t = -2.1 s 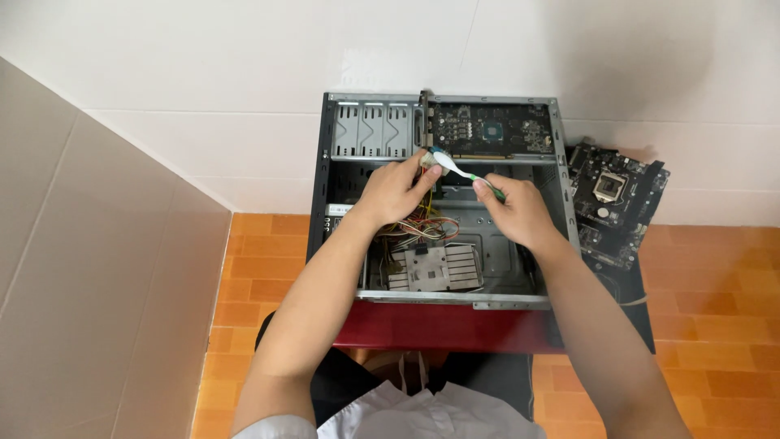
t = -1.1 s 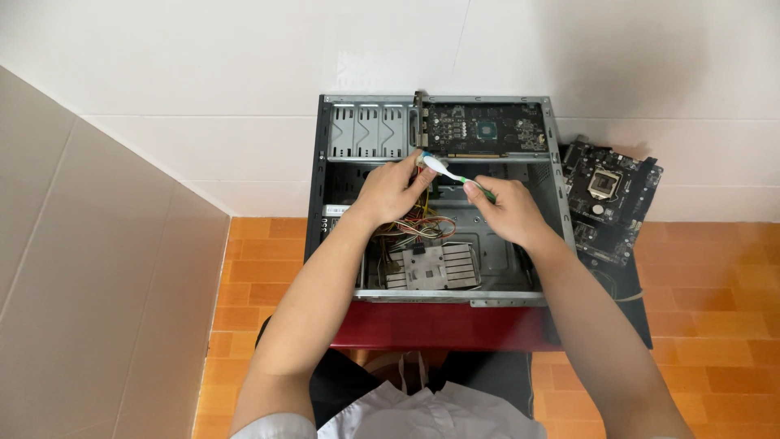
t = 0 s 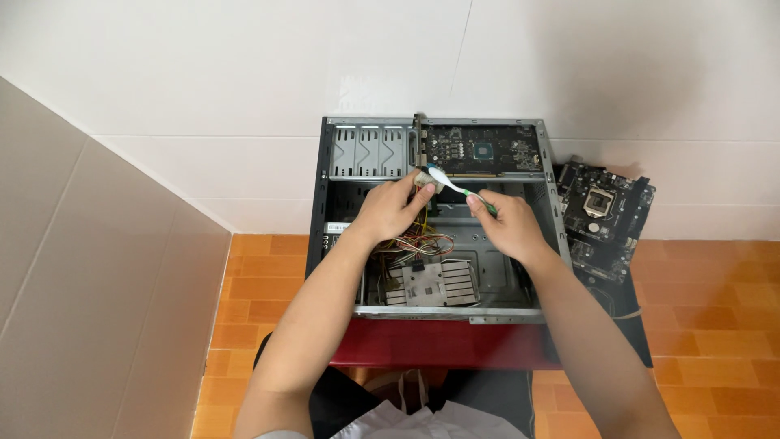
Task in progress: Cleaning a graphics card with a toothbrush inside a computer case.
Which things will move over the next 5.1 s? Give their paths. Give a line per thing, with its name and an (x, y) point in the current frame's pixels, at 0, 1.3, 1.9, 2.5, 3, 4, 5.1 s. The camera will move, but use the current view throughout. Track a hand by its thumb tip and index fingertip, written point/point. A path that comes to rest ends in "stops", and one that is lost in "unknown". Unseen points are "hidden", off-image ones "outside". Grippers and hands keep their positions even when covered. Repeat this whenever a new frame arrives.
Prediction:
white and green toothbrush: (462, 190) (460, 190) (462, 190) (466, 188) (462, 186) (468, 185) (457, 208)
bundle of power cables with white connector: (419, 234) (419, 233) (420, 234) (418, 233) (417, 232) (421, 253) (418, 248)
left hand: (433, 186)/(419, 177) (433, 186)/(420, 178) (435, 188)/(419, 177) (432, 181)/(425, 178) (418, 166)/(426, 185) (434, 233)/(434, 222) (429, 225)/(414, 190)
right hand: (470, 202)/(476, 221) (471, 202)/(475, 222) (472, 202)/(478, 221) (473, 200)/(478, 219) (471, 198)/(474, 217) (477, 195)/(478, 216) (468, 217)/(482, 237)

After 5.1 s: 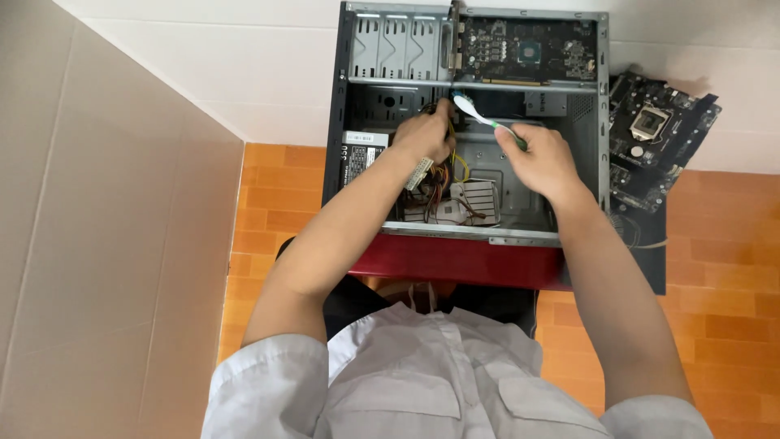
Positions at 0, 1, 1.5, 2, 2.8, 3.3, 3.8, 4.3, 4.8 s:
bundle of power cables with white connector: (439, 168) (447, 161) (448, 158) (449, 156) (447, 153) (449, 151) (451, 151) (455, 149) (456, 146)
left hand: (453, 143)/(440, 102) (439, 144)/(446, 98) (444, 128)/(449, 105) (440, 107)/(440, 89) (435, 112)/(443, 87) (430, 110)/(444, 88) (433, 110)/(443, 84) (434, 111)/(440, 84) (428, 109)/(434, 87)
right hand: (500, 133)/(512, 157) (496, 137)/(508, 163) (494, 139)/(505, 168) (495, 146)/(502, 168) (500, 142)/(506, 164) (499, 139)/(502, 161) (497, 145)/(499, 165) (495, 146)/(498, 165) (499, 142)/(500, 158)

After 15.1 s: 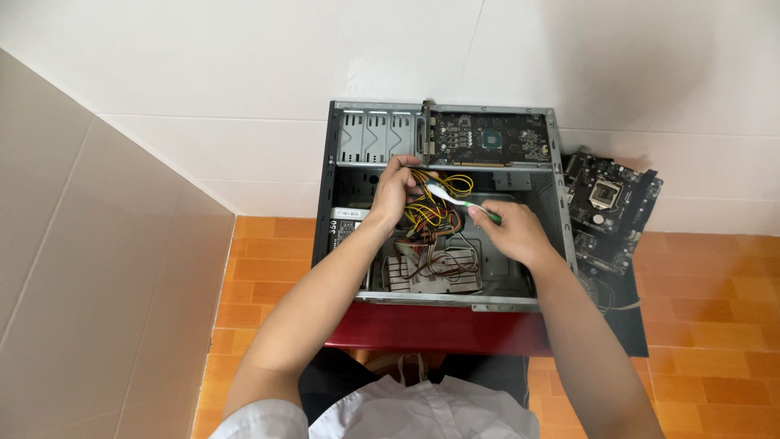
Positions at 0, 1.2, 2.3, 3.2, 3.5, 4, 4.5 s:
white and green toothbrush: (463, 204) (467, 200) (475, 192) (472, 194) (476, 192) (486, 179) (503, 168)
left hand: (412, 183)/(420, 165) (412, 183)/(420, 165) (413, 183)/(421, 165) (411, 183)/(419, 165) (411, 181)/(420, 164) (431, 196)/(431, 177) (436, 152)/(422, 135)
right hand: (473, 214)/(478, 228) (476, 211)/(480, 226) (483, 204)/(485, 219) (485, 207)/(483, 221) (484, 205)/(485, 219) (492, 193)/(491, 209) (506, 182)/(503, 203)

